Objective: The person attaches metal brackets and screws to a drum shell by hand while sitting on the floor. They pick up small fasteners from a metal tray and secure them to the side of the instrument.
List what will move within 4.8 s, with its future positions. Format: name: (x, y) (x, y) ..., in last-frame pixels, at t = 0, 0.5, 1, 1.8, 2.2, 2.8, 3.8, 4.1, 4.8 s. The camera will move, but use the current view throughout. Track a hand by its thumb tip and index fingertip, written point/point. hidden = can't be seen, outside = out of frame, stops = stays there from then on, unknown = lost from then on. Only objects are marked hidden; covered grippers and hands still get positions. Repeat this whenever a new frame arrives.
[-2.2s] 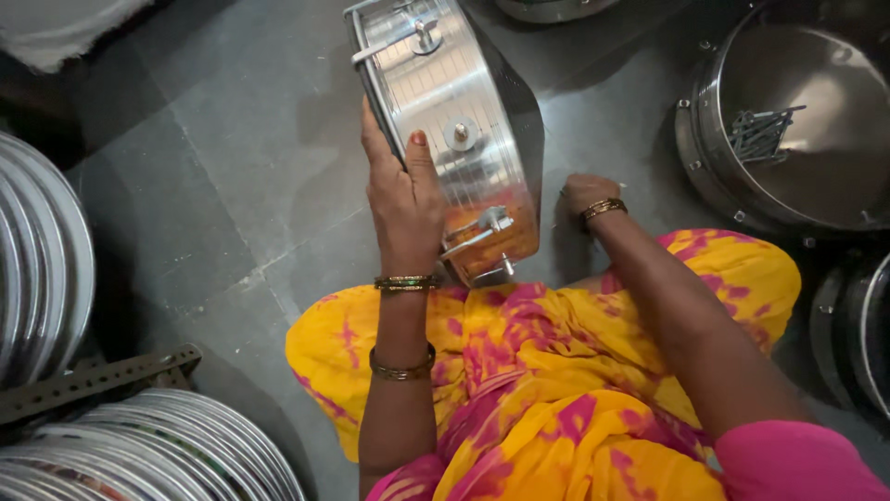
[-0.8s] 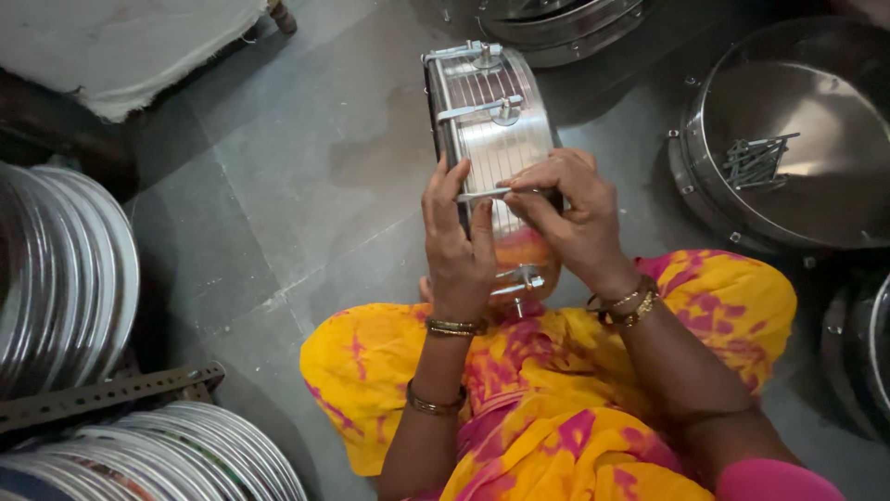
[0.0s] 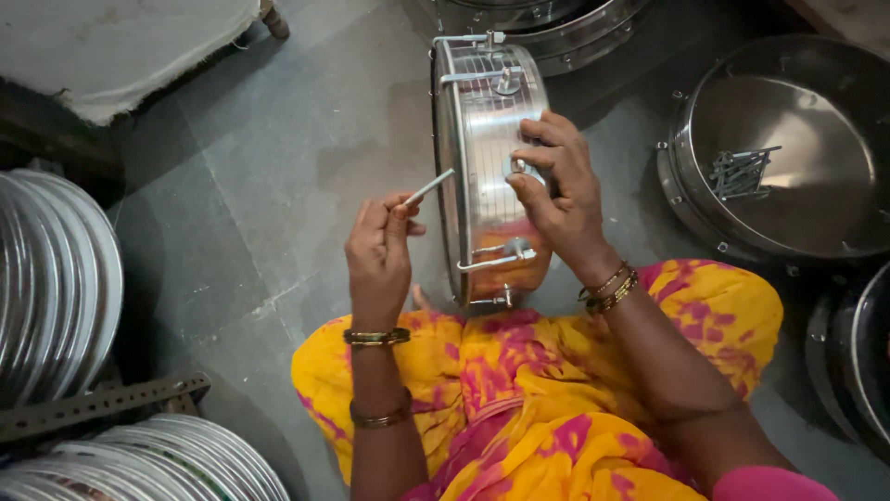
steel drum shell: (489, 170) (469, 177) (453, 182) (445, 183) (445, 183) (459, 169) (468, 166) (465, 161) (474, 165)
metal hook bolt: (427, 188) (443, 188) (432, 201) (445, 202) (443, 203) (457, 194) (458, 185) (457, 184) (462, 171)
left hand: (402, 206)/(413, 199) (425, 205)/(418, 201) (409, 207)/(396, 214) (418, 201)/(373, 179) (451, 212)/(384, 189) (461, 211)/(395, 180) (455, 215)/(417, 210) (451, 218)/(394, 187) (457, 202)/(416, 171)
right hand: (511, 180)/(519, 158) (489, 205)/(493, 182) (477, 207)/(476, 186) (466, 204)/(464, 185) (474, 189)/(467, 175) (496, 181)/(492, 168) (502, 187)/(504, 175) (500, 185)/(502, 174) (501, 165)/(495, 149)

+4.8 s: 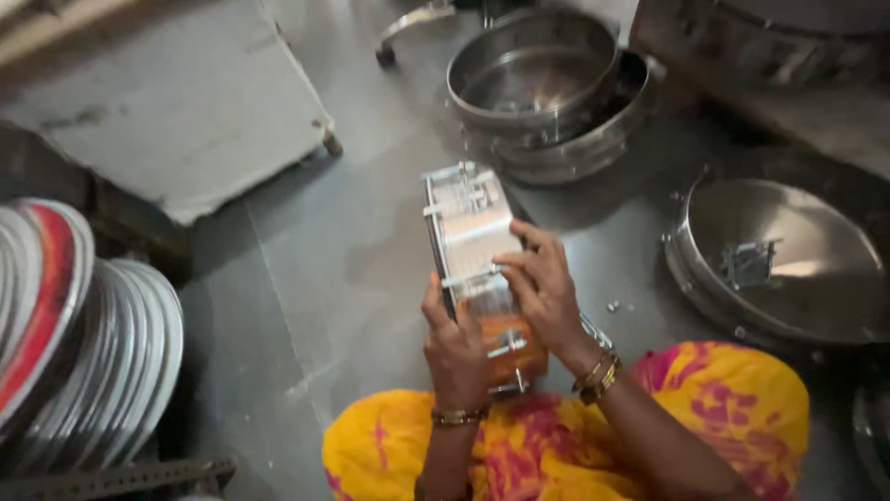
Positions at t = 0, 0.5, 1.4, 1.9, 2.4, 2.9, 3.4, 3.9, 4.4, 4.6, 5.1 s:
steel drum shell: (480, 271) (486, 286) (474, 280) (483, 261) (483, 268) (476, 287) (476, 287) (477, 285) (479, 291) stops
metal hook bolt: (470, 276) (474, 286) (469, 292) (476, 285) (474, 289) (476, 311) stops
small metal nut: (613, 306) (613, 306) (613, 306) (597, 282) (582, 261) (515, 301) stops
left hand: (465, 301)/(431, 275) (459, 293)/(444, 290) (459, 298)/(416, 262) (465, 291)/(421, 255) (461, 297)/(417, 260) (463, 320)/(420, 278) (463, 321)/(420, 279) (464, 323)/(423, 281) stops
right hand: (502, 272)/(497, 258) (508, 281)/(502, 270) (586, 257)/(577, 248) (606, 310)/(606, 307) (581, 266)/(582, 258) (515, 305)/(511, 287) (514, 312)/(508, 295) (518, 307)/(513, 296) (511, 313)/(513, 293) stops

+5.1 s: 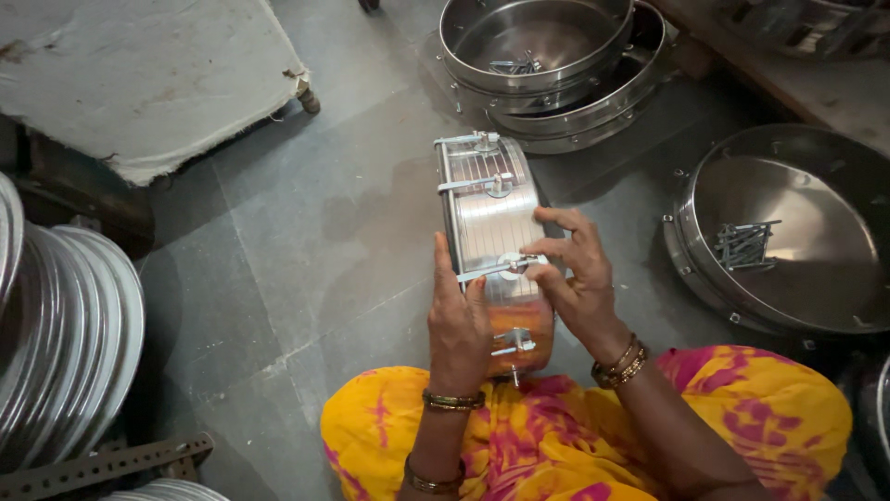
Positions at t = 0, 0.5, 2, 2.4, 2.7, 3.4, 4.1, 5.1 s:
left hand: (477, 278)/(435, 234) (476, 277)/(433, 232) (479, 278)/(436, 233) (479, 278)/(434, 233) (476, 278)/(434, 234) (488, 282)/(446, 236) (481, 283)/(429, 237) (481, 283)/(449, 270)
right hand: (527, 269)/(529, 251) (523, 269)/(529, 248) (528, 264)/(529, 249) (531, 261)/(529, 250) (528, 265)/(526, 251) (568, 269)/(539, 262) (563, 268)/(544, 268) (534, 279)/(540, 261)

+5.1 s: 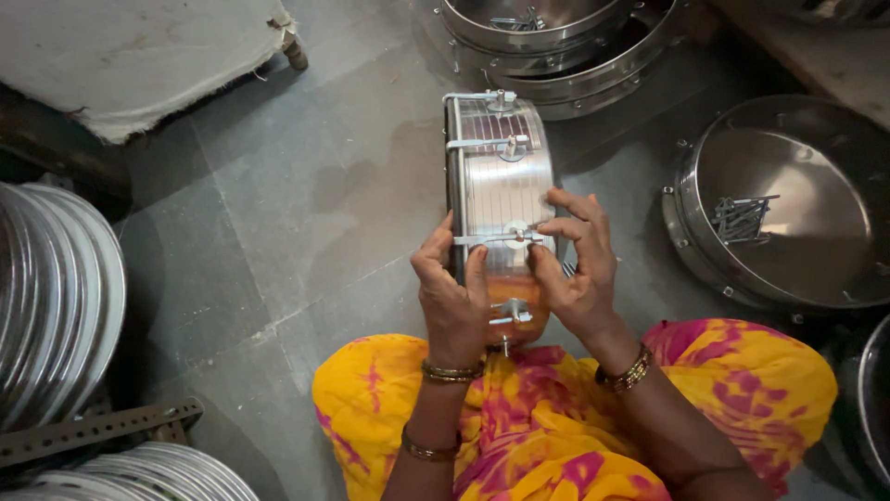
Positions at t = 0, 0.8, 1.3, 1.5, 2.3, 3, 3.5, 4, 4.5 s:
right hand: (538, 248)/(545, 229) (538, 235)/(537, 225) (531, 242)/(540, 222) (532, 240)/(538, 221) (532, 237)/(535, 214) (537, 232)/(532, 217) (571, 244)/(554, 223) stops

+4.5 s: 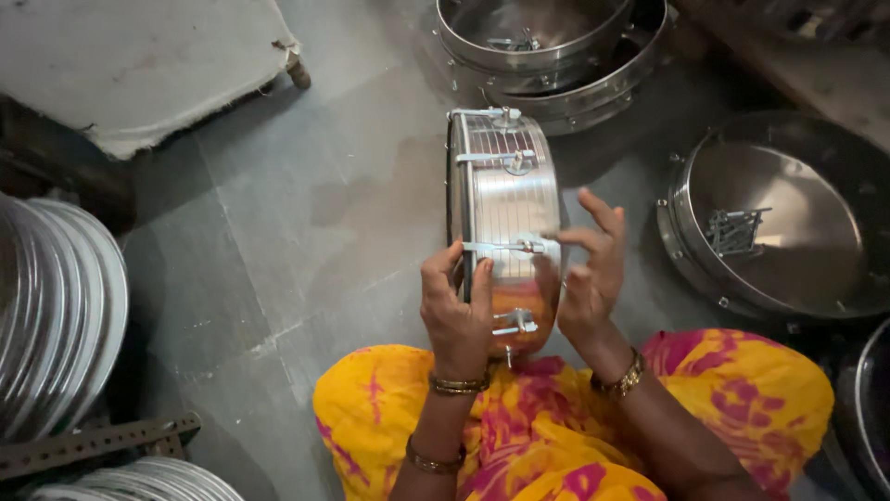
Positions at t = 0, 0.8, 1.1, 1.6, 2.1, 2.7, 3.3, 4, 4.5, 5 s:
steel drum shell: (505, 234) (505, 231) (504, 230) (502, 227) (496, 229) (491, 220) (486, 218) (482, 223) stops
metal hook bolt: (498, 246) (497, 247) (496, 246) (496, 242) (490, 243) (485, 230) (478, 225) (475, 226) (459, 225) (455, 224)
small metal nut: (538, 246) (537, 247) (535, 247) (532, 241) (529, 240) (520, 216) (510, 208) (503, 204) (497, 196) (498, 194)
left hand: (486, 263)/(454, 243) (486, 264)/(455, 245) (485, 264)/(454, 244) (484, 263)/(453, 243) (478, 261)/(446, 243) (472, 240)/(443, 222) (467, 234)/(436, 217) (455, 230)/(427, 212) (459, 304)/(439, 286) (451, 287)/(440, 277)
right hand: (568, 260)/(551, 234) (576, 261)/(548, 233) (549, 256)/(544, 234) (533, 249)/(536, 232) (524, 246)/(530, 229) (518, 221)/(521, 206) (514, 206)/(513, 200) (501, 207)/(503, 194) (499, 199)/(499, 185) (502, 204)/(502, 183)

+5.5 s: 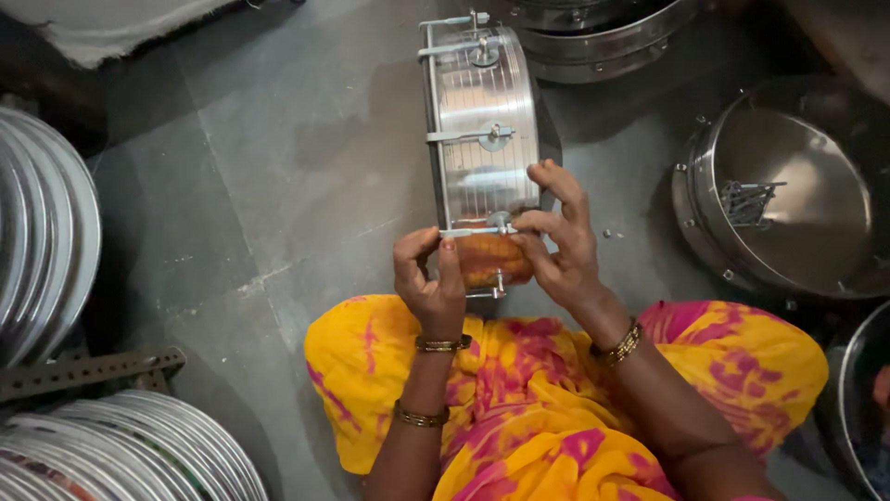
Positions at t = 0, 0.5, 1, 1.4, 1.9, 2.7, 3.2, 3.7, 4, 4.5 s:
steel drum shell: (484, 153) (489, 146) (483, 149) (489, 156) (491, 161) (491, 214) (495, 211) (495, 189) (492, 179) (506, 166)
metal hook bolt: hidden hidden hidden hidden (581, 254) (581, 254) (581, 254) (581, 254) (581, 254) (573, 233)
left hand: (448, 240)/(433, 233) (453, 243)/(437, 237) (451, 239)/(436, 233) (469, 253)/(445, 235) (484, 287)/(458, 286) (501, 299)/(474, 296) (490, 209)/(456, 215) (469, 132)/(441, 77) (449, 129)/(430, 75) (454, 120)/(435, 62)
right hand: (514, 233)/(519, 224) (519, 230)/(522, 221) (516, 220)/(516, 214) (532, 233)/(541, 214) (505, 279)/(531, 284) (528, 271)/(549, 284) (510, 162)/(530, 185) (493, 107)/(517, 123) (599, 103)/(592, 129) (582, 253)/(584, 252)

